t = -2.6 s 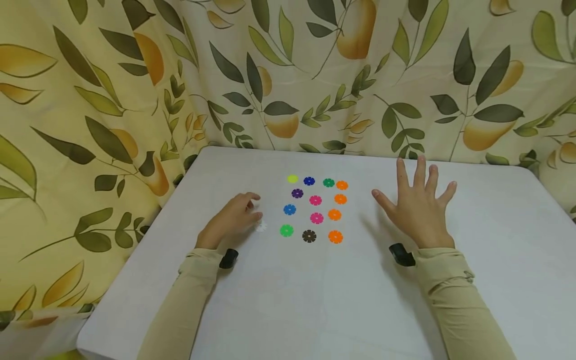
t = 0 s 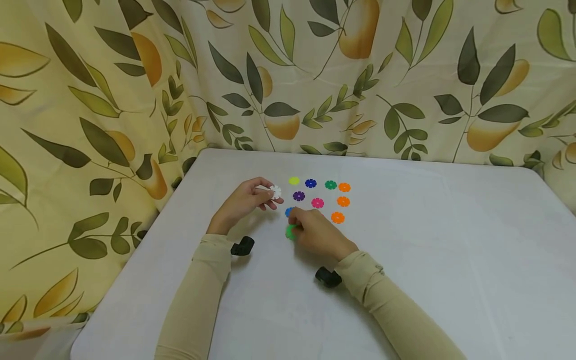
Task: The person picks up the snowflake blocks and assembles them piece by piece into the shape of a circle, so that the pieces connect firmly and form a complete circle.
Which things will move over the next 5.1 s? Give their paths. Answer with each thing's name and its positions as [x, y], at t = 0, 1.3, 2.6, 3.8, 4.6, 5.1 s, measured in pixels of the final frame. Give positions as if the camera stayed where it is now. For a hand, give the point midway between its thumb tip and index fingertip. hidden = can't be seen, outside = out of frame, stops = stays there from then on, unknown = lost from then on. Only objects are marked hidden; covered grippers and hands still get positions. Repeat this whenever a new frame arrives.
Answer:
white snowflake block: [275, 192] [292, 205] [303, 206] [302, 201] [290, 201] [287, 201]
light green snowflake block: [291, 232] [313, 203] [310, 208] [310, 201] [299, 196] [296, 196]
left hand: [285, 193] [305, 203] [310, 209] [313, 199] [305, 193] [303, 190]
right hand: [301, 228] [327, 200] [322, 203] [324, 197] [320, 221] [320, 237]

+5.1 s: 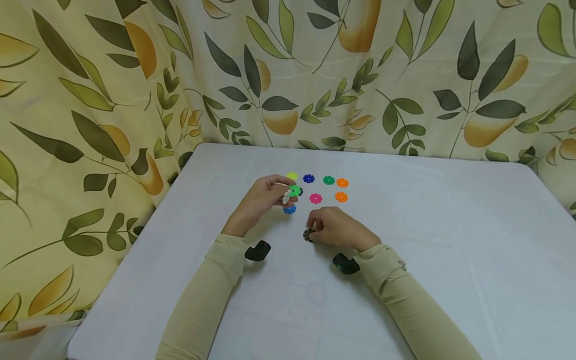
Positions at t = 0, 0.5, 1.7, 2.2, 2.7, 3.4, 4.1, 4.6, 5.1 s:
white snowflake block: [286, 197] [287, 201] [295, 212] stops
light green snowflake block: [294, 192] [294, 195] [303, 205] [303, 209] [303, 212] [300, 211] [301, 210] [297, 207] [297, 206]
dark brown snowflake block: [309, 235] [309, 234] [311, 202] [310, 205] [310, 207] [308, 206] [307, 202] [304, 200] [303, 197]
left hand: [302, 186] [302, 187] [312, 200] [313, 206] [314, 208] [313, 206] [313, 202] [311, 197] [315, 198]
right hand: [319, 233] [321, 234] [322, 205] [321, 207] [320, 209] [317, 209] [319, 205] [330, 203] [336, 215]

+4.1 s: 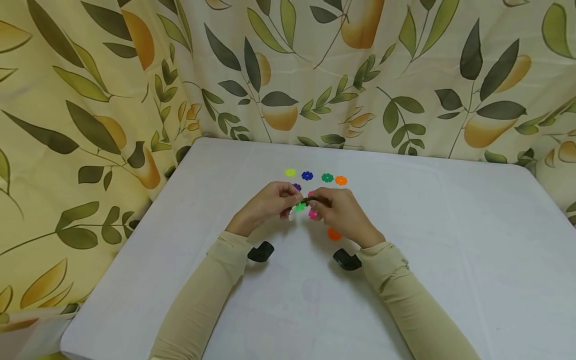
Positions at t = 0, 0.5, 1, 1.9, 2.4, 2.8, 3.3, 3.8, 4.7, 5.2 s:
white snowflake block: [292, 213] [290, 212] [293, 213] [292, 215] [293, 219] [296, 222] [301, 224] [302, 226] [295, 220] [298, 227]
light green snowflake block: [300, 207] [296, 204] [296, 204] [295, 206] [297, 210] [302, 213] [307, 217] [306, 218] stops
dark brown snowflake block: [306, 200] [303, 197] [302, 195] [302, 197] [304, 202] [310, 205] [316, 209] [317, 210] [312, 207] [311, 211]
orange snowflake block: [334, 234] [334, 234] [334, 234] [336, 231] [336, 213] [336, 204] [330, 206] [328, 207] [321, 204] [322, 207]
left hand: [312, 200] [310, 195] [313, 195] [314, 199] [317, 204] [322, 207] stops
right hand: [318, 203] [329, 201] [335, 213] [346, 230] [348, 213] [344, 202] [338, 204] [336, 202] [330, 201] [331, 199]

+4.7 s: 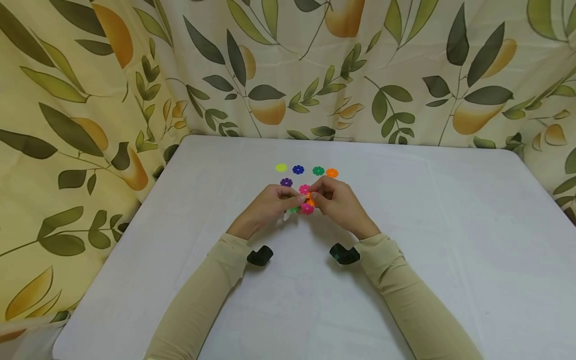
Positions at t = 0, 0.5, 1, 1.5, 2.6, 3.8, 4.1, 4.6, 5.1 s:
white snowflake block: [286, 216] [289, 222] [285, 215] [278, 207] [271, 206] [272, 212] [274, 212] [278, 213] [272, 214]
light green snowflake block: [292, 210] [293, 213] [285, 206] [275, 198] [267, 198] [270, 204] stops
dark brown snowflake block: [302, 202] [302, 206] [291, 197] [280, 189] [271, 187] [275, 195] [277, 194] stops
orange snowflake block: [310, 199] [311, 202] [298, 189] [286, 181] [276, 178] [280, 185] [282, 186] [284, 187] [284, 190]
light blue snowflake block: hidden hidden hidden hidden [279, 199] [296, 187] [295, 183] [294, 183] [292, 187]
left hand: [315, 201] [315, 202] [303, 190] [294, 183] [284, 178] [289, 186] [291, 186] [293, 188] [294, 189]
right hand: [320, 195] [321, 193] [331, 188] [319, 194] [286, 202] [306, 188] [306, 185] [303, 185] [302, 190]

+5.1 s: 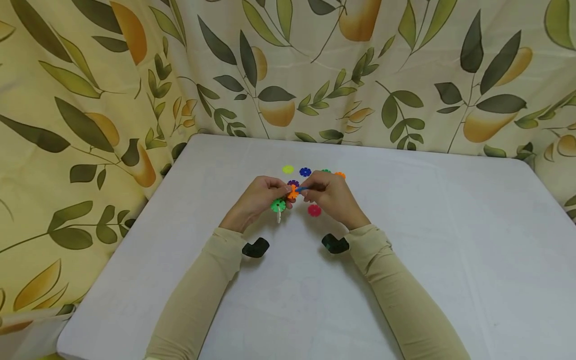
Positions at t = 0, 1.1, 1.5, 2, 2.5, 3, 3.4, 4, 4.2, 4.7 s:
white snowflake block: [279, 215] [279, 220] [285, 224] [286, 227] [285, 228] [286, 227] [286, 228] [285, 228] [283, 229] [296, 233]
light green snowflake block: [279, 206] [277, 212] [281, 215] [282, 217] [282, 218] [282, 217] [282, 218] [282, 218] [280, 219] [289, 225]
dark brown snowflake block: [286, 200] [283, 203] [284, 205] [284, 208] [284, 209] [285, 209] [285, 209] [285, 210] [283, 210] [289, 216]
orange snowflake block: [292, 192] [288, 194] [288, 196] [288, 201] [289, 202] [290, 202] [290, 203] [290, 199] [290, 202] [289, 207]
pink snowflake block: [314, 210] [314, 210] [313, 210] [313, 209] [313, 195] [309, 189] [308, 191] stops
right hand: [310, 192] [323, 207] [323, 211] [326, 206] [326, 192] [320, 187] [319, 189] [315, 192] [314, 191] [317, 186]

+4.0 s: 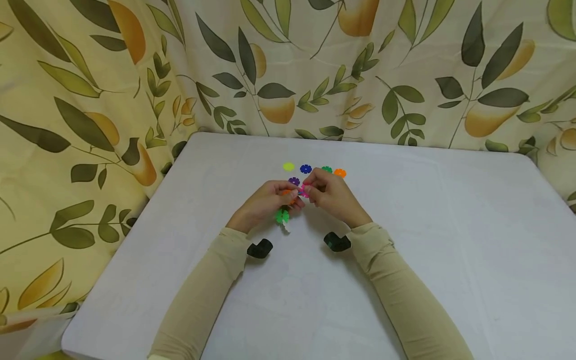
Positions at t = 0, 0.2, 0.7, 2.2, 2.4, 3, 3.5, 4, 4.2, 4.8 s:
white snowflake block: [285, 226] [284, 226] [296, 230] [297, 236] [298, 236] [298, 236] [299, 238] stops
light green snowflake block: [283, 216] [280, 216] [289, 222] [287, 229] [288, 230] [288, 229] [289, 231] stops
dark brown snowflake block: [285, 208] [284, 207] [289, 213] [285, 218] [286, 219] [285, 219] [286, 221] stops
orange snowflake block: [291, 197] [290, 199] [289, 204] [282, 208] [283, 209] [282, 209] [283, 210] stops
light blue snowflake block: [298, 192] hidden hidden [286, 199] [286, 200] [287, 200] [287, 202] stops
orange snowflake block: hidden hidden hidden [332, 205] [333, 204] [330, 195] [321, 188] [310, 191] [307, 192] [307, 194]
right hand: [316, 189] [314, 188] [318, 183] [342, 205] [342, 203] [340, 197] [329, 193] [319, 195] stops

